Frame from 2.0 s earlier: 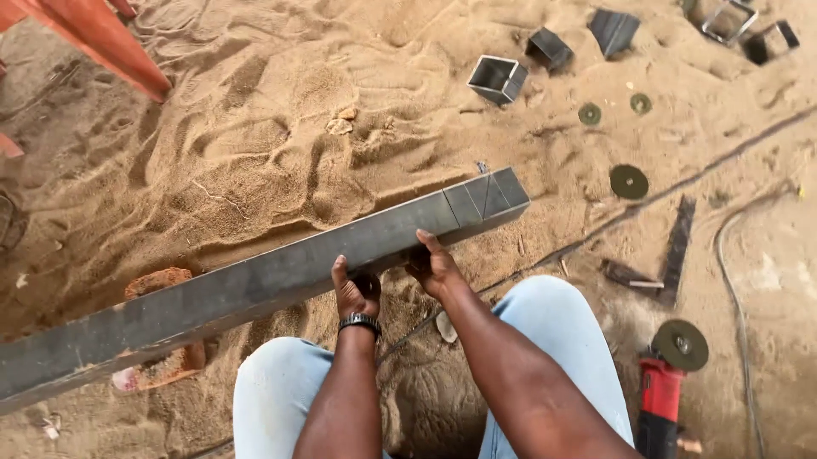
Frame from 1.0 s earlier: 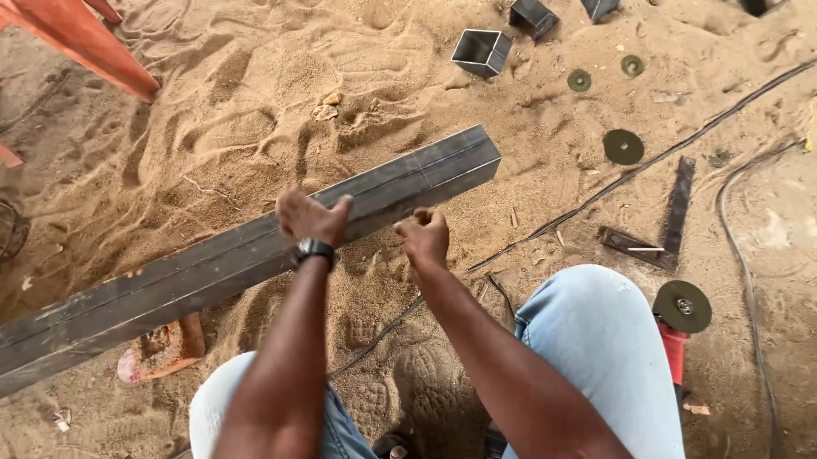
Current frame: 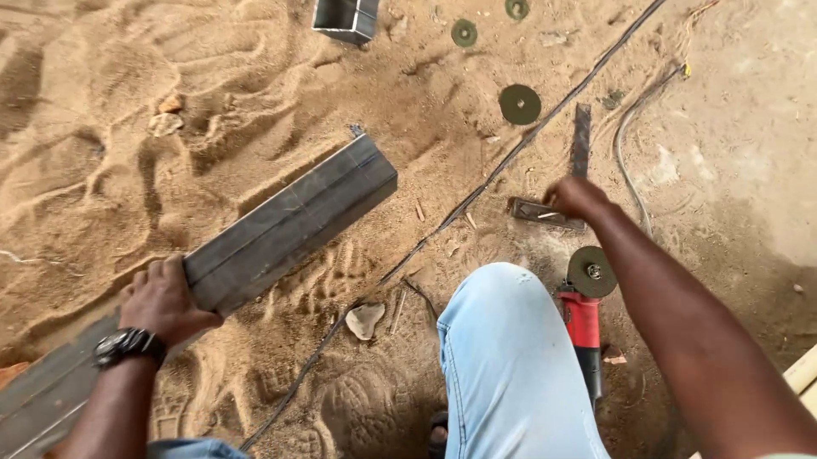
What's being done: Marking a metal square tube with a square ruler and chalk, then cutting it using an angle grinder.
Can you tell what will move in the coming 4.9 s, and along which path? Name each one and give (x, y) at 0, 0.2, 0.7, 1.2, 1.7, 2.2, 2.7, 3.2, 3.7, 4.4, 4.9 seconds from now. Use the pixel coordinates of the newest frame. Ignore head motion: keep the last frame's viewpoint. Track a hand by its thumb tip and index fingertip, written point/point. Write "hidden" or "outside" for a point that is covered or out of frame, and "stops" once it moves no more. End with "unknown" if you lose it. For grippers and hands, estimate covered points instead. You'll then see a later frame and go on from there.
long grey metal square tube: (172, 312) (166, 319) (117, 376) (104, 389) (122, 379) (100, 373) (115, 374) (107, 366) (84, 357) stops
L-shaped metal square ruler: (574, 208) (567, 201) (548, 213) (532, 215) (531, 174) (529, 163) (527, 163) (509, 217) (338, 322) (315, 273) (313, 238)
thin white chalk stick: (548, 215) (541, 210) (540, 192) (539, 174) (538, 156) hidden hidden hidden (374, 268) (295, 324) (380, 200)
left hand: (222, 327)/(180, 260) (221, 330)/(177, 267) (206, 347)/(164, 294) (209, 350)/(162, 286) (217, 350)/(170, 289) (196, 344)/(152, 281) (199, 346)/(155, 276) (203, 340)/(154, 273) (299, 237)/(322, 240) (255, 274)/(271, 269) (267, 275)/(275, 266)
right hand: (551, 203)/(545, 201) (552, 214)/(545, 208) (543, 211)/(540, 206) (522, 244)/(526, 225) (528, 188)/(538, 183) (511, 188)/(531, 152) (519, 182)/(531, 163) (502, 240)/(510, 217) (395, 212)/(403, 179) (366, 262)/(380, 256) (377, 208)/(390, 200)

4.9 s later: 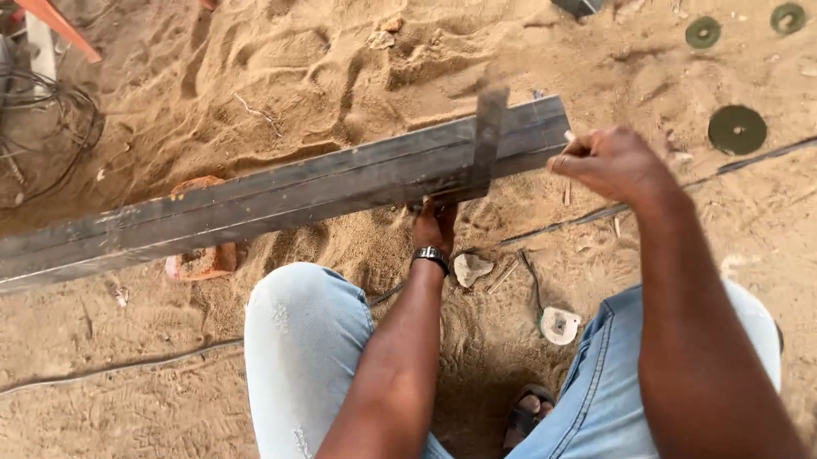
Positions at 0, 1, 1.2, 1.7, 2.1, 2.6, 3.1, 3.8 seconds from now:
L-shaped metal square ruler: (480, 176) (455, 177) (454, 177) (453, 177) (455, 177) (454, 180) (459, 181) (460, 183)
thin white chalk stick: (571, 138) (596, 124) (594, 123) (586, 127) (573, 129) (558, 149) (514, 176) (477, 198)
left hand: (426, 197)/(434, 194) (408, 202)/(400, 209) (409, 203)/(402, 205) (410, 203)/(400, 210) (412, 203)/(402, 208) stops
right hand: (555, 167)/(570, 168) (579, 154)/(576, 153) (587, 148)/(576, 152) (575, 146)/(607, 87) (557, 133)/(582, 115) (526, 155)/(551, 157) (494, 208)/(491, 206) (482, 201)/(482, 203)

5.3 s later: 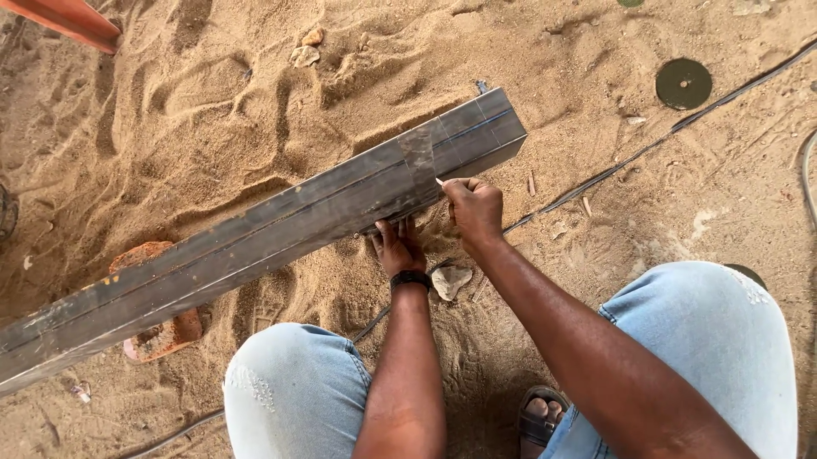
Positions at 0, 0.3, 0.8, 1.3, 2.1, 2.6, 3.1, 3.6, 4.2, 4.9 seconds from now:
L-shaped metal square ruler: (424, 181) (424, 182) (421, 185) (416, 186) (417, 187) (432, 172) (443, 170) (428, 175) (425, 178) (432, 178)
thin white chalk stick: (440, 182) (439, 171) (439, 185) (438, 189) (436, 194) (562, 90) (529, 105) (511, 98) (505, 106) (461, 192)
left hand: (377, 223)/(375, 217) (378, 223)/(376, 217) (377, 226)/(375, 219) (374, 226)/(367, 224) (372, 226)/(367, 224) (382, 219)/(378, 214) (397, 210)/(394, 206) (391, 210)/(388, 202) (392, 213)/(388, 208) (394, 215)/(390, 210)
right hand: (447, 187)/(448, 188) (448, 177)/(447, 181) (446, 188)/(446, 191) (448, 213)/(449, 212) (442, 200)/(444, 202) (569, 95)/(575, 103) (535, 114)/(540, 116) (515, 110)/(521, 109) (511, 114)/(515, 116) (467, 193)/(468, 191)

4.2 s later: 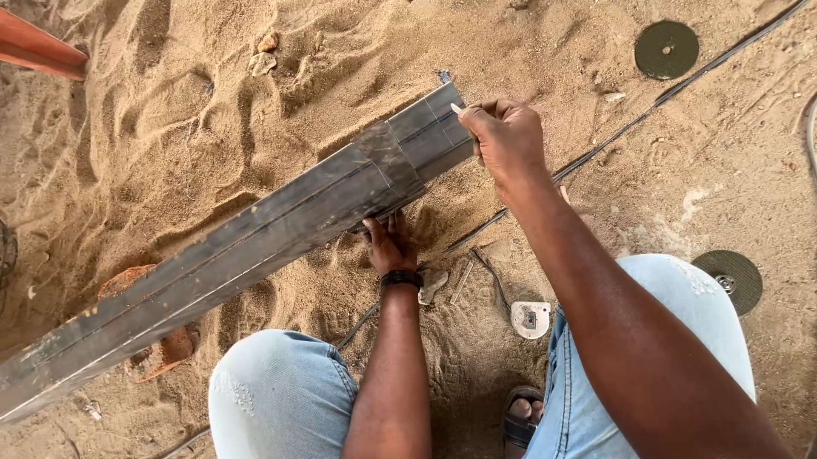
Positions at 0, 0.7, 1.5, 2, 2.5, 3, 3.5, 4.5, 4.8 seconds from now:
thin white chalk stick: (457, 110) (437, 193) (435, 189) (429, 180) (422, 169) (427, 171) (427, 174) (433, 191) (432, 190)
right hand: (464, 118)/(469, 119) (443, 194)/(445, 190) (441, 194)/(441, 192) (441, 191)/(444, 184) (424, 173)/(427, 172) (433, 177)/(433, 180) (434, 178)/(435, 180) (437, 194)/(440, 195) (436, 194)/(435, 190)

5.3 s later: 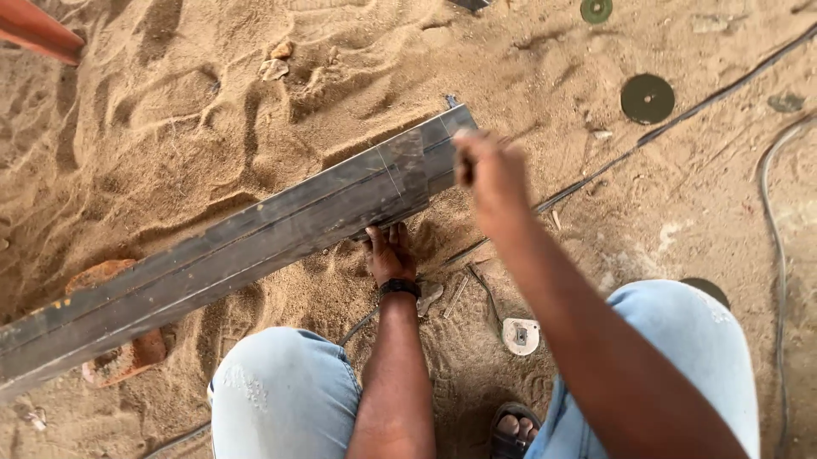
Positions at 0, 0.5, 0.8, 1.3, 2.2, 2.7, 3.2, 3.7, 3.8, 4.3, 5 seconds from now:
L-shaped metal square ruler: (411, 189) (443, 173) (446, 170) (434, 173) (421, 172) (423, 172) (426, 171) (426, 169) (430, 168) stops
thin white chalk stick: (460, 134) (574, 117) (556, 114) (530, 107) (480, 171) (459, 186) (460, 185) (459, 177) (461, 171) (465, 162) (468, 165)
left hand: (371, 228)/(368, 221) (398, 212)/(395, 206) (401, 209)/(398, 202) (393, 212)/(401, 206) (387, 214)/(389, 204) (387, 214)/(390, 204) (390, 213)/(392, 205) (393, 211)/(393, 206) (394, 209)/(402, 208) stops
right hand: (459, 140)/(463, 147) (575, 108)/(569, 113) (554, 110)/(555, 114) (529, 112)/(534, 120) (483, 179)/(483, 179) (464, 189)/(465, 195) (460, 188)/(462, 190) (463, 184)/(466, 186) (464, 179)/(467, 181) (469, 169)/(469, 170) (474, 168)/(474, 172)

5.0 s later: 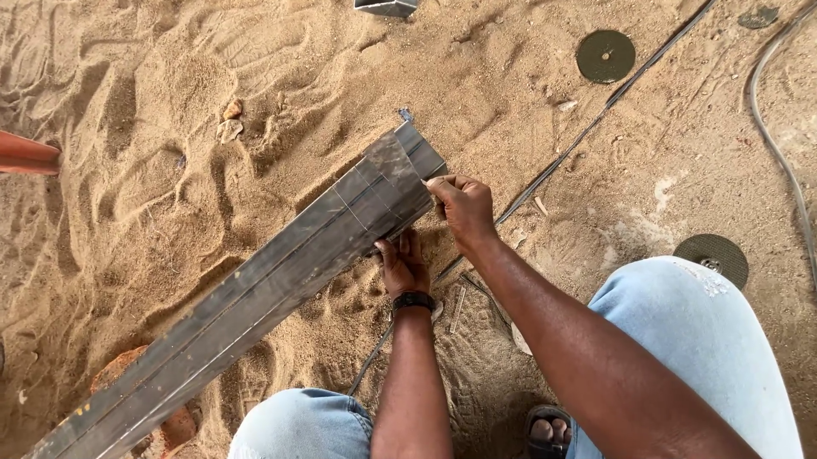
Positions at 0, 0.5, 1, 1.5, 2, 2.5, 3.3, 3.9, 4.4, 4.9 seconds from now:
L-shaped metal square ruler: (407, 190) (406, 192) (415, 196) (426, 195) (485, 232) (571, 239) (677, 142) (703, 166) (690, 158) (690, 158)
thin white chalk stick: (425, 184) (475, 196) (439, 205) (428, 170) (517, 166) hidden hidden hidden hidden hidden
left hand: (381, 241)/(384, 238) (379, 246)/(382, 239) (383, 247)/(384, 240) (392, 244)/(393, 240) (438, 258)/(443, 250) (492, 260)/(501, 256) (469, 284)/(473, 288) (348, 113)/(367, 134) (364, 76)/(367, 92) (287, 115)/(300, 118)
right hand: (432, 185)/(434, 189) (449, 214)/(456, 222) (441, 207)/(442, 207) (439, 181)/(440, 185) (516, 177)/(515, 168) (580, 225)/(590, 218) (664, 130)/(705, 124) (642, 180)/(653, 161) (704, 300)/(719, 268) (706, 295)/(719, 288)

